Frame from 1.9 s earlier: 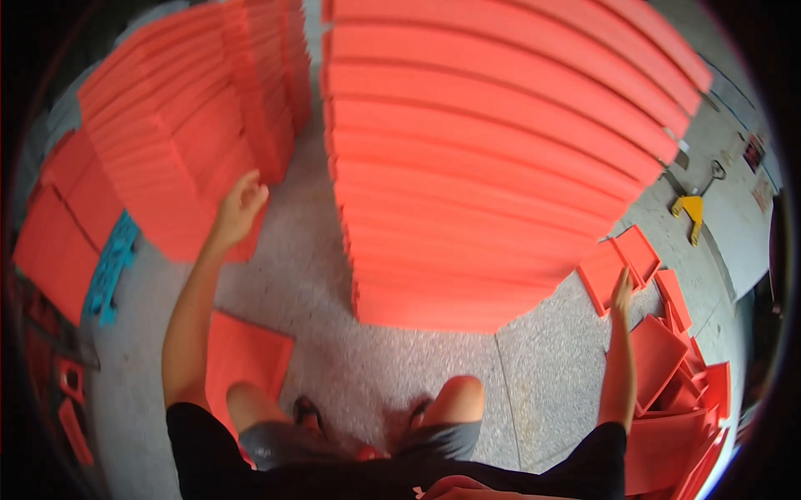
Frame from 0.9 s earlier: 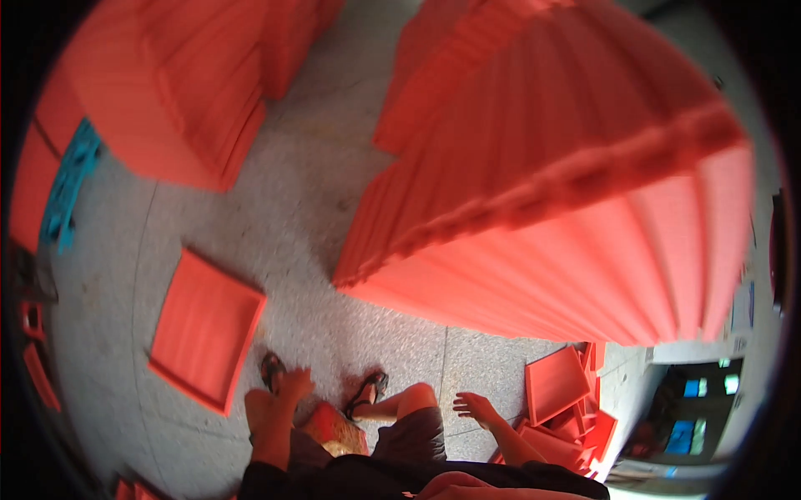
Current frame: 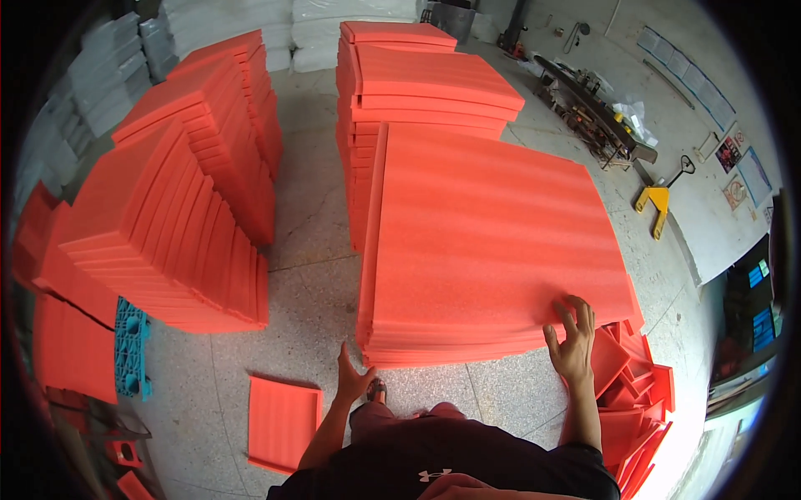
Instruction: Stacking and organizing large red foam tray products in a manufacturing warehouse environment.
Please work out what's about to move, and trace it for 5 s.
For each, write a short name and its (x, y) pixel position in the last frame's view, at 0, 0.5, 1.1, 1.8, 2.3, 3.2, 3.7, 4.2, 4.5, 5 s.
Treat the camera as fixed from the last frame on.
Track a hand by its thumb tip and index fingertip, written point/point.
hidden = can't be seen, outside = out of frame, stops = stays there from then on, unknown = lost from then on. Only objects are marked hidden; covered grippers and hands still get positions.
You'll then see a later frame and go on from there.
tall stack of red foam trays: (488, 244) (473, 250) (439, 210) (443, 266) stops
red stool with yellow taped seat: (398, 469) (398, 469) (398, 469) (398, 469) (398, 469) (511, 435) (542, 405) (538, 403) (545, 393) (575, 362)
left hand: (372, 369)/(342, 344) (383, 344)/(360, 321) (376, 303)/(355, 285) (327, 340)/(315, 323) (366, 360)/(364, 352) (406, 354)/(404, 348) (480, 338)/(473, 337) (515, 315)/(508, 314) (547, 300)/(543, 299) (566, 306)/(562, 304)
right hand: (543, 326)/(558, 304) (526, 308)/(536, 284) (504, 235)/(508, 222) (517, 419)/(520, 423) (390, 489)/(369, 497) (489, 439)/(497, 452) (537, 415)/(534, 435) (540, 408)/(531, 410) (549, 392)/(541, 393) (585, 359)/(579, 362)

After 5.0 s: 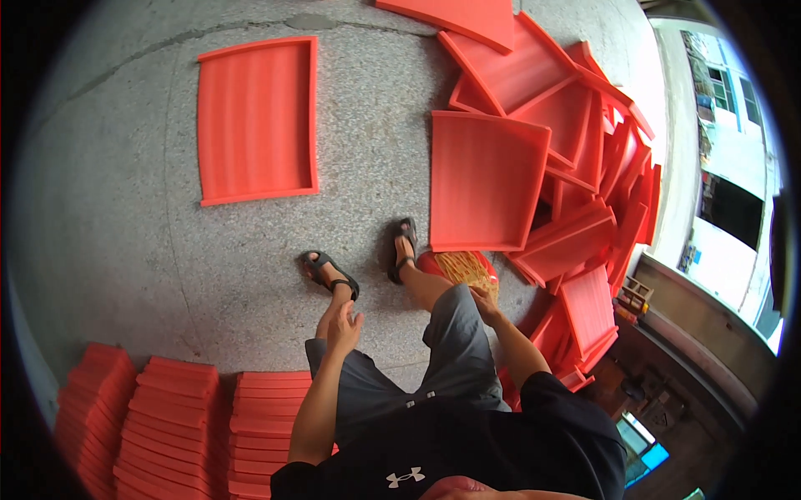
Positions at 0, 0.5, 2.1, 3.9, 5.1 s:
red stool with yellow taped seat: (461, 272) (416, 241) stops
red foam tray: (320, 58) (320, 58) outside (252, 129) (316, 157)
left hand: (364, 311)/(354, 299) (377, 267)/(364, 259) (334, 259)/(339, 260) (306, 293)/(299, 285) (198, 271)/(212, 229)
right hand: (472, 288)/(465, 289) (489, 200)/(490, 199) outside (318, 106)/(315, 95) (508, 117)/(508, 120)

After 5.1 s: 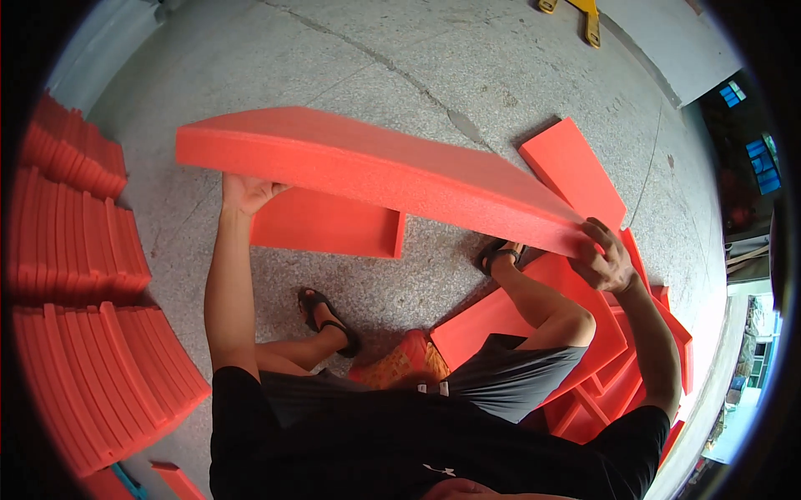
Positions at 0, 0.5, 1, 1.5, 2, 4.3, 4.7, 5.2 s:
red foam tray: (328, 222) (328, 222) (328, 222) (328, 222) (330, 125) hidden hidden hidden
red foam tray: (388, 169) (338, 230) (336, 208) (323, 188) (334, 192) stops
red foam tray: (488, 325) (488, 325) (488, 325) (488, 325) (488, 325) (343, 72) (318, 118) (338, 160)
red foam tray: (573, 172) (573, 172) (573, 172) (573, 172) (573, 172) (573, 172) (565, 168) (562, 157)
left hand: (228, 145)/(268, 141) (218, 247)/(235, 242) (274, 243)/(267, 231) (264, 211)/(245, 201) (264, 229)/(249, 220) (289, 172)/(300, 168) (285, 198)/(292, 195) (303, 203)/(312, 203)
right hand: (577, 255)/(577, 250) (533, 281)/(541, 263) (448, 267)/(454, 249) (415, 246)/(427, 237) (418, 235)/(427, 225) (600, 241)/(608, 262) (600, 228)/(593, 246) (580, 208)/(588, 234)

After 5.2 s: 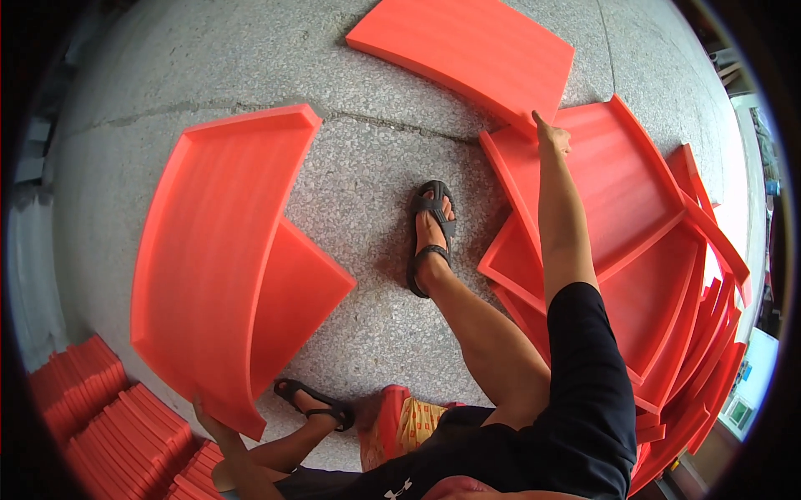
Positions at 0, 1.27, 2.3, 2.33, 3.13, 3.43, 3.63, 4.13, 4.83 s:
red foam tray: (213, 262) (206, 312) (305, 319) (304, 321) (268, 321) (263, 307) (253, 305) (245, 310) (261, 324)
red foam tray: (466, 52) (391, 177) (458, 415) (455, 415) (433, 427) (432, 412) (426, 412) (438, 404) (439, 421)
left hand: (194, 390)/(202, 374) (173, 414)/(184, 383) (299, 455)/(297, 413) (300, 454)/(297, 413) (332, 486)/(299, 454) (320, 473)/(297, 447) (311, 470)/(288, 448) (310, 467)/(286, 444) (307, 467)/(296, 444)
right hand: (532, 111)/(563, 138) (694, 302)/(678, 277) (626, 393)/(620, 380) (625, 390)/(620, 377) (598, 398)/(601, 370) (585, 401)/(587, 384) (590, 403)/(584, 383) (626, 298)/(595, 280) (606, 420)/(600, 372)

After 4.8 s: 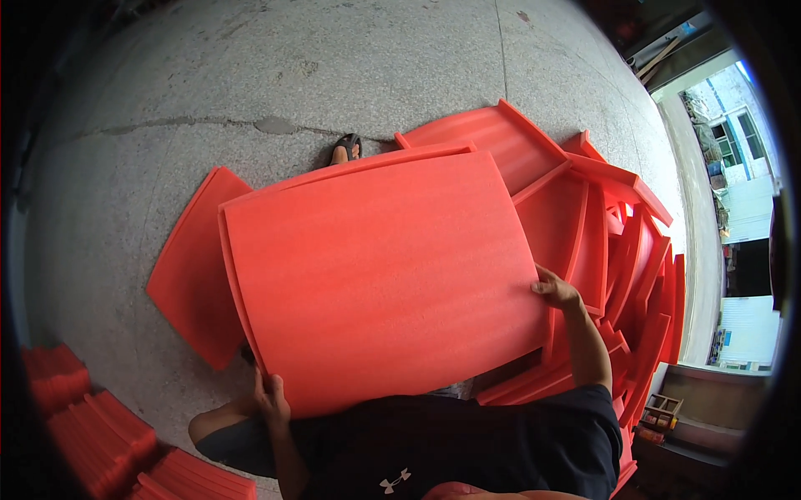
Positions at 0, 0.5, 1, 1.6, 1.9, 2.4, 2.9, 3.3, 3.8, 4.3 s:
red foam tray: (235, 287) (170, 289) (175, 279) (213, 276) (217, 273) (212, 262) (212, 257) hidden hidden hidden
red foam tray: (382, 278) (223, 328) (140, 314) (167, 307) (171, 296) (180, 256) (199, 241) (196, 279) stops
red foam tray: (494, 140) (494, 140) (494, 140) (494, 140) (494, 140) (494, 140) (494, 140) (494, 140) (466, 170) (421, 299)
left hand: (274, 376)/(264, 359) (215, 361)/(200, 348) (130, 369)/(131, 361) (193, 352)/(188, 348) (201, 349)/(198, 350) (191, 343)/(193, 345) (182, 343)/(190, 346) (182, 366)/(179, 373) (254, 211)/(248, 176) (335, 195)/(312, 173)
right hand: (531, 284)/(514, 261) (488, 240)/(487, 204) (256, 169)/(255, 156) (297, 220)/(291, 201) (298, 222)/(296, 211) (257, 215)/(266, 200) (259, 199)/(279, 184) (433, 221)/(449, 196) (518, 236)/(521, 222) (595, 275)/(588, 279)

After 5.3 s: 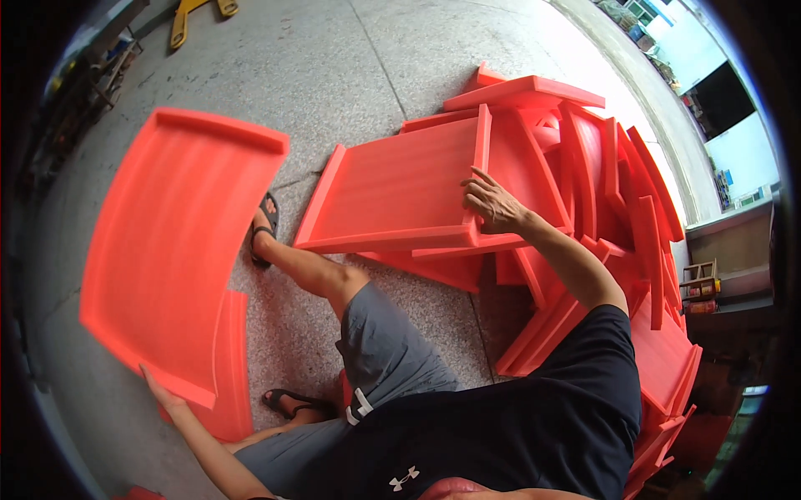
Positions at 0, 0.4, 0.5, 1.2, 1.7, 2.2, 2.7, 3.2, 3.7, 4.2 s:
red foam tray: (175, 244) (170, 221) (179, 219) (230, 296) (224, 285) (200, 255) (113, 135) (87, 249) (56, 212) (67, 201)
red foam tray: (398, 187) (456, 112) (426, 105) (323, 205) (296, 241) (298, 248) (206, 265) (196, 354) (172, 329) (175, 326)
left hand: (140, 364)/(150, 350) (170, 348)/(178, 324) (185, 353)/(192, 327) (271, 307)/(279, 302) (279, 297)/(286, 295) (270, 283)/(242, 287) (181, 399)/(149, 366) (200, 490)/(159, 467) (180, 475)/(145, 445) (174, 468)/(146, 439)
right hand: (476, 215)/(469, 200) (565, 174)/(559, 163) (534, 190)/(518, 182) (396, 249)/(390, 252) (345, 276)/(351, 290) (354, 337)/(331, 353) (407, 191)/(423, 139) (381, 202)/(364, 148) (435, 188)/(408, 42) (408, 130)/outside

